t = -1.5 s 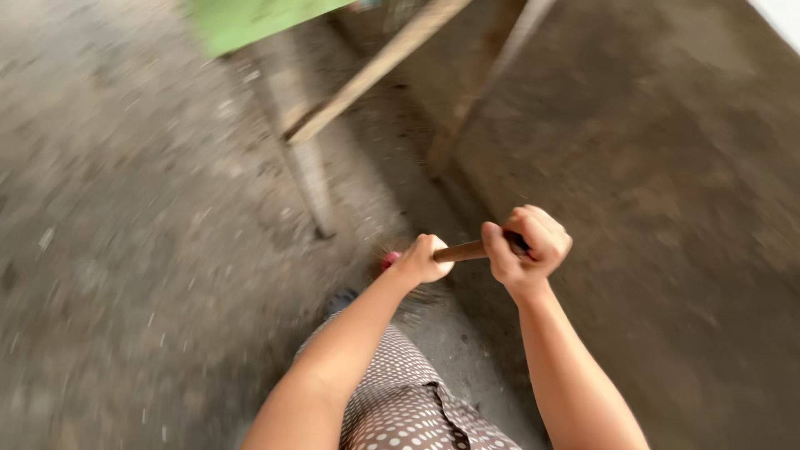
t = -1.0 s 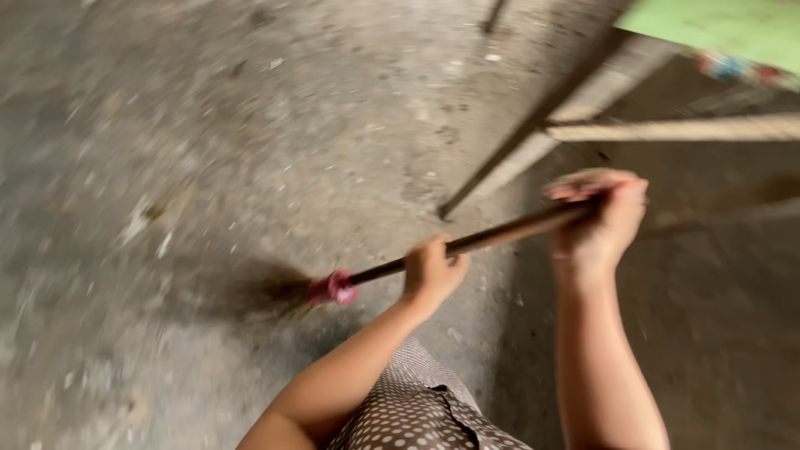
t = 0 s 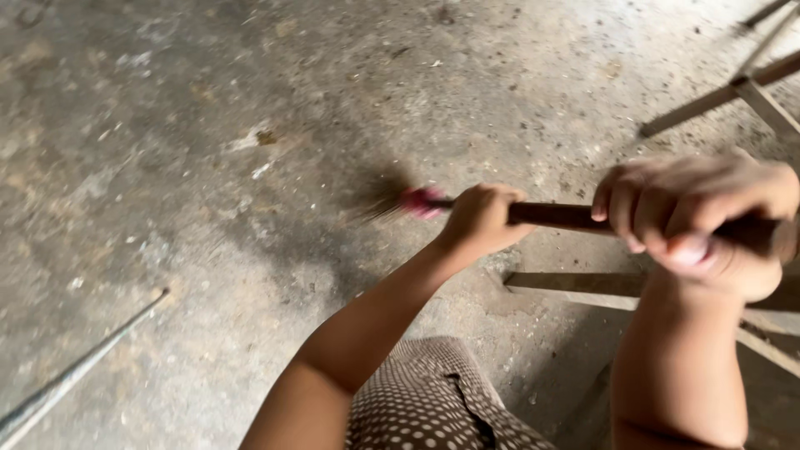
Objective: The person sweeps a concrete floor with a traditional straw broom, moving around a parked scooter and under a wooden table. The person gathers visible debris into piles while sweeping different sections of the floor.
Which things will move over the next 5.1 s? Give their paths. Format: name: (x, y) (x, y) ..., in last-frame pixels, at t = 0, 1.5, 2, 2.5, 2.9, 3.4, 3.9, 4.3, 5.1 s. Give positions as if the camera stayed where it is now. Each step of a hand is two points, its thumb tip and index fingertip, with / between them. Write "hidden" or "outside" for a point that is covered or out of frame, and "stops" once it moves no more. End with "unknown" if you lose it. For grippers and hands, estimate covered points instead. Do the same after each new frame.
straw broom with wooden handle: (442, 204) (238, 294) (319, 67) (43, 32) outside outside outside outside outside
left hand: (534, 214)/(509, 227) (307, 242)/(306, 254) (318, 73)/(320, 74) (149, 28)/(145, 39) (279, 7)/(279, 9) outside (267, 6)/(269, 14) outside (223, 5)/(224, 17)
right hand: (670, 244)/(687, 260) (299, 199)/(302, 198) (242, 124)/(259, 129) outside (241, 8)/(255, 11) outside outside outside outside

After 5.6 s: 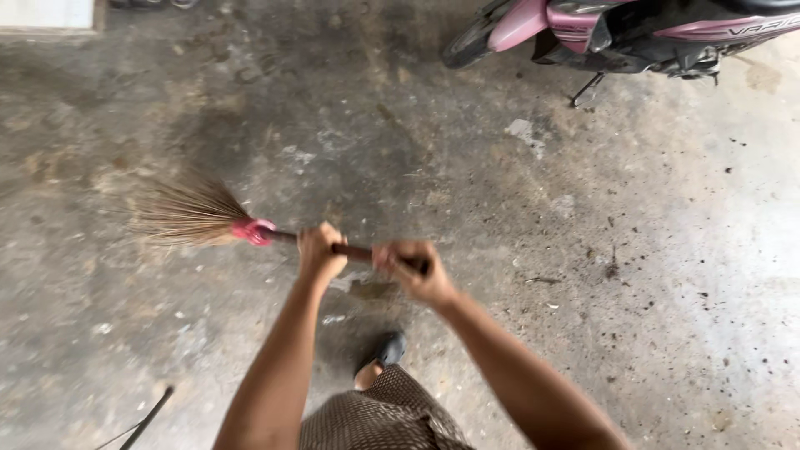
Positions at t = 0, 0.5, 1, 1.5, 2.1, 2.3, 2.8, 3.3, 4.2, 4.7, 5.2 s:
straw broom with wooden handle: (285, 238) (555, 188) (357, 33) (544, 97) (372, 196) (470, 206) (673, 61) (506, 26) (658, 16) (789, 24) (654, 37)
left hand: (358, 238)/(352, 245) (547, 185)/(543, 191) (412, 74)/(406, 81) (535, 126)/(521, 132) (420, 205)/(416, 211) (511, 215)/(503, 224) (679, 123)/(658, 129) (526, 75)/(520, 77) (672, 48)/(667, 50) (787, 70)/(777, 73) (667, 86)/(663, 86)
right hand: (382, 253)/(377, 261) (463, 148)/(469, 164) (451, 32)/(449, 49) (474, 48)/(478, 63) (481, 165)/(484, 174) (525, 176)/(529, 187) (708, 32)/(722, 43) (588, 26)/(585, 31) (719, 29)/(713, 33) outside/(795, 5) (772, 29)/(766, 30)

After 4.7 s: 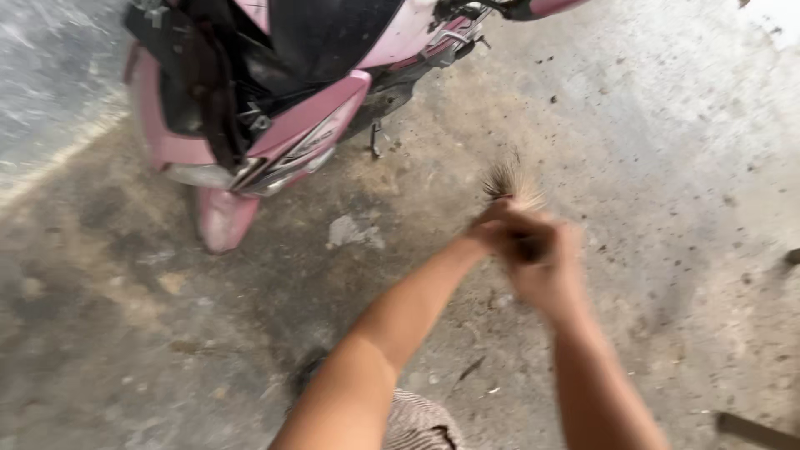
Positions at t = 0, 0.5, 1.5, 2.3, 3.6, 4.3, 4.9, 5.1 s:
straw broom with wooden handle: (505, 198) (365, 265) (346, 351) outside (502, 258) (536, 182) (678, 89) (685, 110)
left hand: (541, 219)/(533, 231) (429, 264)/(425, 269) (417, 348)/(407, 350) outside/(435, 447) (525, 299)/(525, 293) (594, 217)/(589, 214) (686, 135)/(670, 144) (727, 160)/(704, 169)
right hand: (505, 233)/(493, 235) (488, 258)/(481, 264) (434, 356)/(434, 369) outside (574, 275)/(570, 293) (737, 153)/(729, 182) (751, 116)/(748, 120) outside

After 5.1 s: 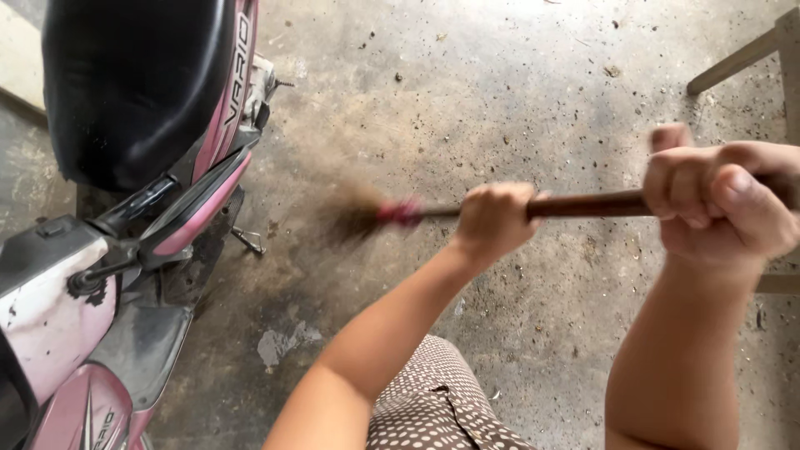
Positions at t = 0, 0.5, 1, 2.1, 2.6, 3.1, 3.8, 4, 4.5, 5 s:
straw broom with wooden handle: (440, 211) (463, 182) (412, 237) outside (446, 333) outside outside outside outside outside
left hand: (530, 201)/(514, 219) (489, 212)/(482, 215) (496, 261)/(485, 265) outside (426, 378)/(426, 372) outside outside outside outside outside
right hand: (693, 181)/(688, 222) (472, 218)/(482, 233) (595, 232)/(578, 250) outside outside outside outside outside outside outside

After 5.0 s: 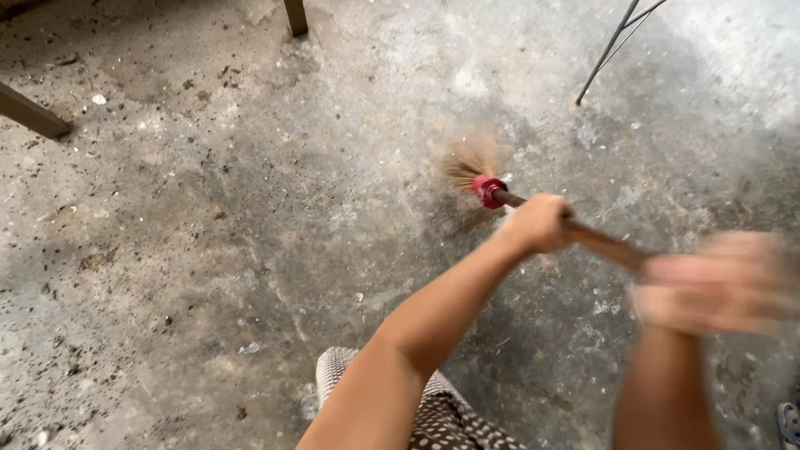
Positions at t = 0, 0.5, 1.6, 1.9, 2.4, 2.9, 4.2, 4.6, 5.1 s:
straw broom with wooden handle: (511, 200) (289, 263) (169, 105) (242, 56) (161, 16) (193, 2) outside outside outside
left hand: (562, 233)/(556, 230) (369, 247)/(359, 246) (258, 93)/(257, 107) (308, 96)/(304, 100) (247, 8)/(243, 14) (266, 15)/(264, 18) outside outside outside
right hand: (673, 250)/(669, 261) (464, 199)/(462, 210) outside (249, 21)/(266, 40) outside outside outside outside outside

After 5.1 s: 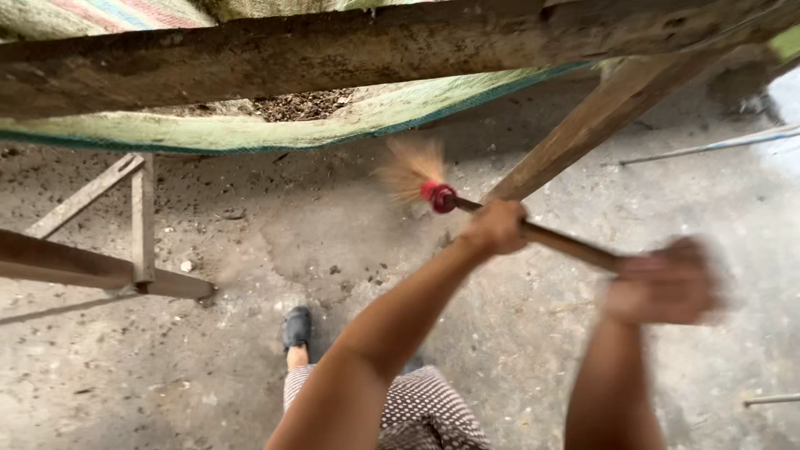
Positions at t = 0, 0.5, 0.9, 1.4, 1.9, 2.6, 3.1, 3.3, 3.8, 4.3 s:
straw broom with wooden handle: (468, 205) (368, 216) (441, 192) (461, 178) (474, 169) (353, 162) (302, 180) (356, 168) (238, 228) (257, 315)
left hand: (519, 233)/(514, 230) (439, 222)/(431, 229) (445, 185)/(443, 186) (468, 184)/(465, 177) (464, 177)/(461, 171) (404, 188)/(397, 188) (374, 192)/(370, 195) (422, 196)/(411, 199) (308, 217)/(309, 221) (326, 275)/(322, 276)
right hand: (651, 250)/(641, 256) (594, 216)/(584, 220) (498, 199)/(494, 201) (509, 195)/(507, 201) (530, 183)/(528, 193) (500, 207)/(493, 204) (494, 190)/(491, 198) (491, 214)/(486, 222) (392, 184)/(390, 188) (341, 266)/(353, 270)

